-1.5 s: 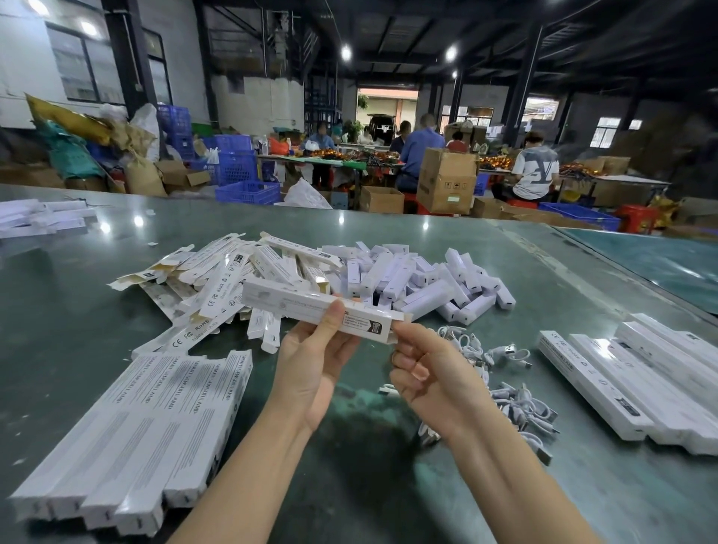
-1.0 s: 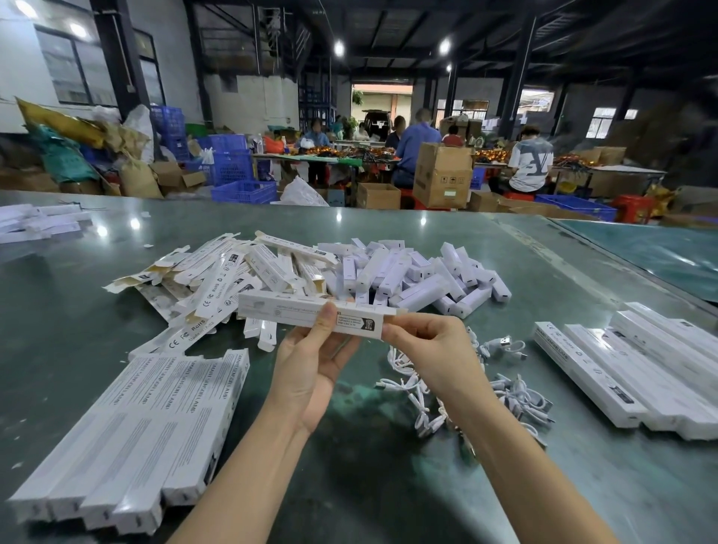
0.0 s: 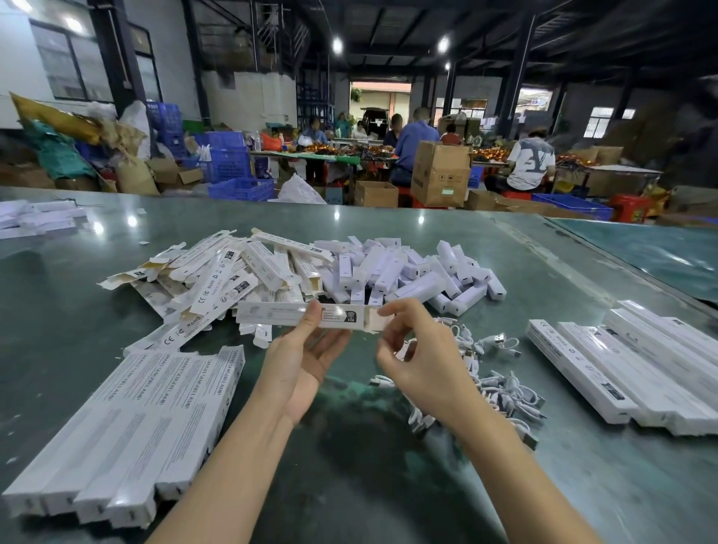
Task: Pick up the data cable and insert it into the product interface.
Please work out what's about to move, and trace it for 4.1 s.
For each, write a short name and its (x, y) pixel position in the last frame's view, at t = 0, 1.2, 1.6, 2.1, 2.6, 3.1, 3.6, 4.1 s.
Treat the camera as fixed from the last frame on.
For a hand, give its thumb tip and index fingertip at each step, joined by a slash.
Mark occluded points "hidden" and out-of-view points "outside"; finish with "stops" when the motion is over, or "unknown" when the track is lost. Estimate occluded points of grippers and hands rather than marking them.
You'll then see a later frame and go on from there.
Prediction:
left hand: (322, 303)/(331, 301) (328, 304)/(339, 298) (328, 303)/(341, 299) (324, 301)/(334, 295) (341, 305)/(352, 300) (338, 311)/(341, 300) (344, 317)/(349, 305) (346, 318)/(354, 308)
right hand: (378, 341)/(374, 315) (379, 327)/(379, 315) (366, 330)/(372, 309) (374, 329)/(361, 331) (373, 342)/(369, 332) (368, 338)/(364, 321) (373, 339)/(377, 328) (374, 341)/(379, 328)

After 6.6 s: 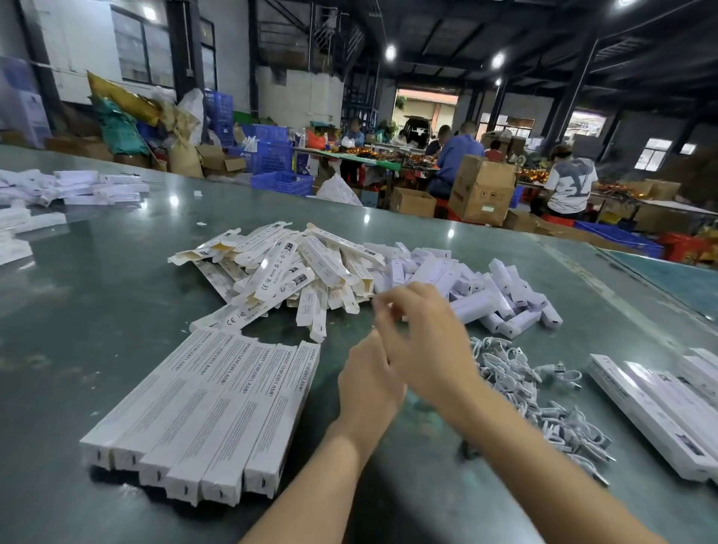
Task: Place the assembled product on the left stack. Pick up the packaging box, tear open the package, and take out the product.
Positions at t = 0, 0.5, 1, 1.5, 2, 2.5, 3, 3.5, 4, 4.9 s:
long white printed packaging box: (322, 260) (322, 260) (369, 237) (379, 304) (444, 325) (405, 309) (393, 316) (392, 316) (393, 309) (392, 304)
right hand: (377, 305)/(373, 307) (347, 284)/(344, 295) (416, 281)/(403, 304) (435, 352)/(419, 365) (464, 332)/(495, 309) (439, 348)/(455, 338) (443, 355)/(452, 348) (441, 355)/(444, 353) (444, 349)/(446, 336) (451, 355)/(435, 348)

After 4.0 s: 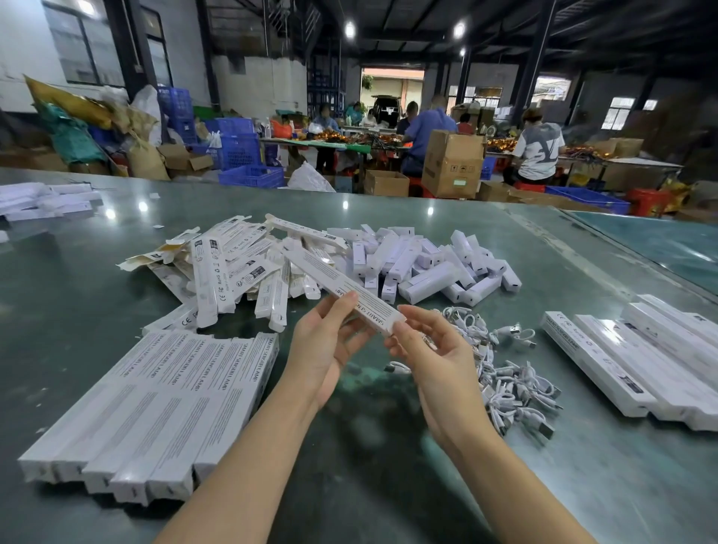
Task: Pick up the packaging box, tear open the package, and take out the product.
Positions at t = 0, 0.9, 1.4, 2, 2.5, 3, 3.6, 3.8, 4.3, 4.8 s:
long white printed packaging box: (346, 290) (343, 286) (376, 305) (365, 297) (304, 284) (309, 285) (300, 286) (300, 283) (332, 281) (321, 280)
white rectangular stick device: (429, 282) (429, 282) (429, 282) (429, 282) (426, 280) (431, 248) (407, 319) (402, 326) (393, 347) (421, 317)
left hand: (356, 297)/(360, 292) (359, 298)/(366, 293) (342, 307)/(355, 271) (374, 299)/(382, 327) (325, 293)/(337, 309) (330, 293)/(339, 307) (321, 289)/(328, 298) (322, 288)/(329, 297) (350, 295)/(353, 302) (335, 292)/(345, 303)
right hand: (394, 324)/(396, 311) (398, 329)/(385, 324) (386, 336)/(426, 259) (370, 362)/(393, 302) (407, 276)/(415, 276) (415, 261)/(412, 252) (420, 336)/(408, 312) (418, 341)/(402, 318) (420, 355)/(395, 334) (442, 334)/(422, 309)

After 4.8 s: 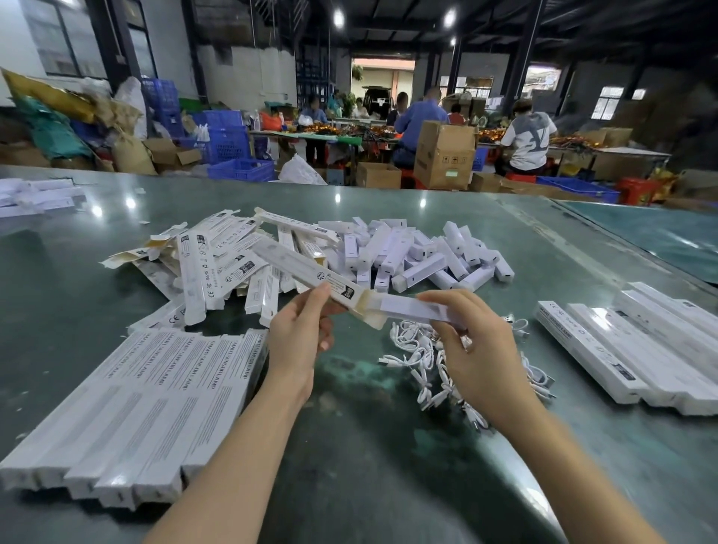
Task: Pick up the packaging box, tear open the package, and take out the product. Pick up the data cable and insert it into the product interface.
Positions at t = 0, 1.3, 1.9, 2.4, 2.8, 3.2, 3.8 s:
long white printed packaging box: (311, 274) (324, 286) (329, 296) (362, 303) (321, 293) (335, 289) (345, 289)
white rectangular stick device: (413, 308) (409, 305) (379, 301) hidden hidden hidden hidden
coiled white data cable: hidden hidden hidden hidden hidden (402, 330) (383, 325)
left hand: (326, 286)/(336, 296) (345, 292)/(357, 291) (354, 291)/(370, 292) (385, 306)/(398, 313) (344, 286)/(361, 290) (333, 281)/(348, 293) (339, 281)/(373, 293)
right hand: (435, 325)/(414, 301) (442, 315)/(422, 287) (411, 321)/(425, 300) (386, 352)/(385, 332) (427, 311)/(427, 302) (393, 323)/(394, 332) (385, 327)/(371, 322)

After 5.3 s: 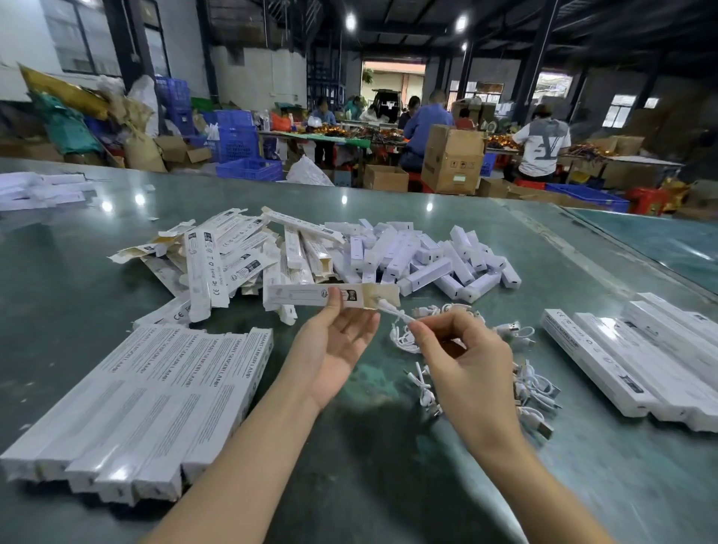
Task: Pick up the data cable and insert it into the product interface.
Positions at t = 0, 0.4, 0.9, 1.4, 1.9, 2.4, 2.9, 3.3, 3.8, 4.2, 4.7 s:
long white printed packaging box: (317, 295) (346, 292) (358, 299) (349, 291) (357, 295) (345, 297) (355, 300) (350, 296) (353, 298) (362, 299) (358, 313)
coiled white data cable: (402, 315) (421, 319) hidden hidden hidden hidden hidden hidden hidden hidden hidden
left hand: (343, 286)/(361, 288) (374, 300)/(379, 293) (388, 309)/(394, 298) (380, 307)/(385, 294) (387, 310)/(391, 295) (375, 301)/(380, 296) (381, 306)/(391, 301) (382, 308)/(386, 298) (380, 310)/(383, 299) (386, 319)/(392, 309) (324, 277)/(312, 277)
right hand: (410, 324)/(412, 334) (413, 319)/(412, 330) (424, 321)/(419, 334) (406, 326)/(406, 339) (420, 326)/(415, 335) (407, 338)/(424, 307) (412, 327)/(413, 319) (408, 328)/(408, 309) (411, 329)/(412, 308) (411, 344)/(408, 327) (403, 355)/(398, 340)

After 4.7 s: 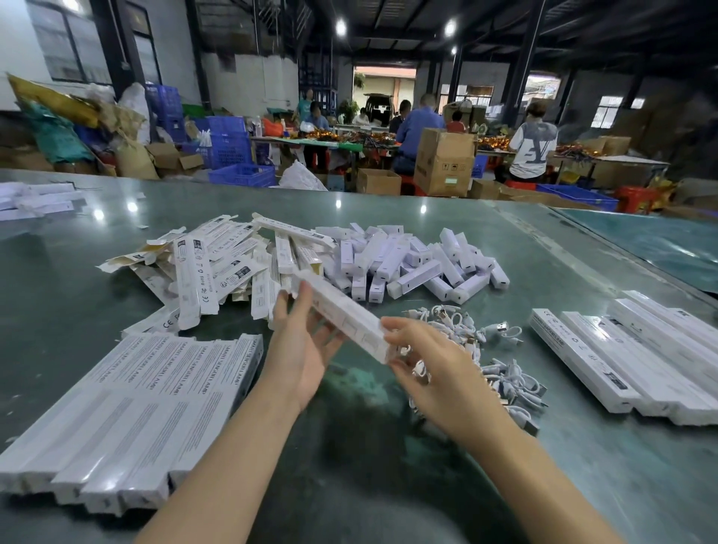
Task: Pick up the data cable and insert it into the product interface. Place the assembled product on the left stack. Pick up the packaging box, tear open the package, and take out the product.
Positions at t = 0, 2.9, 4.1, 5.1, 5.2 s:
long white printed packaging box: (346, 316) (193, 388) stops
long white printed packaging box: hidden (320, 273) (378, 277) (344, 299) (343, 300)
left hand: (312, 282)/(302, 282) (304, 294)/(335, 290) (364, 297)/(288, 248) (360, 296)/(377, 303) (363, 297)/(377, 303)
right hand: (392, 357)/(386, 342) (375, 291)/(351, 297) (420, 315)/(420, 292) (387, 337)/(397, 332) (388, 337)/(395, 333)

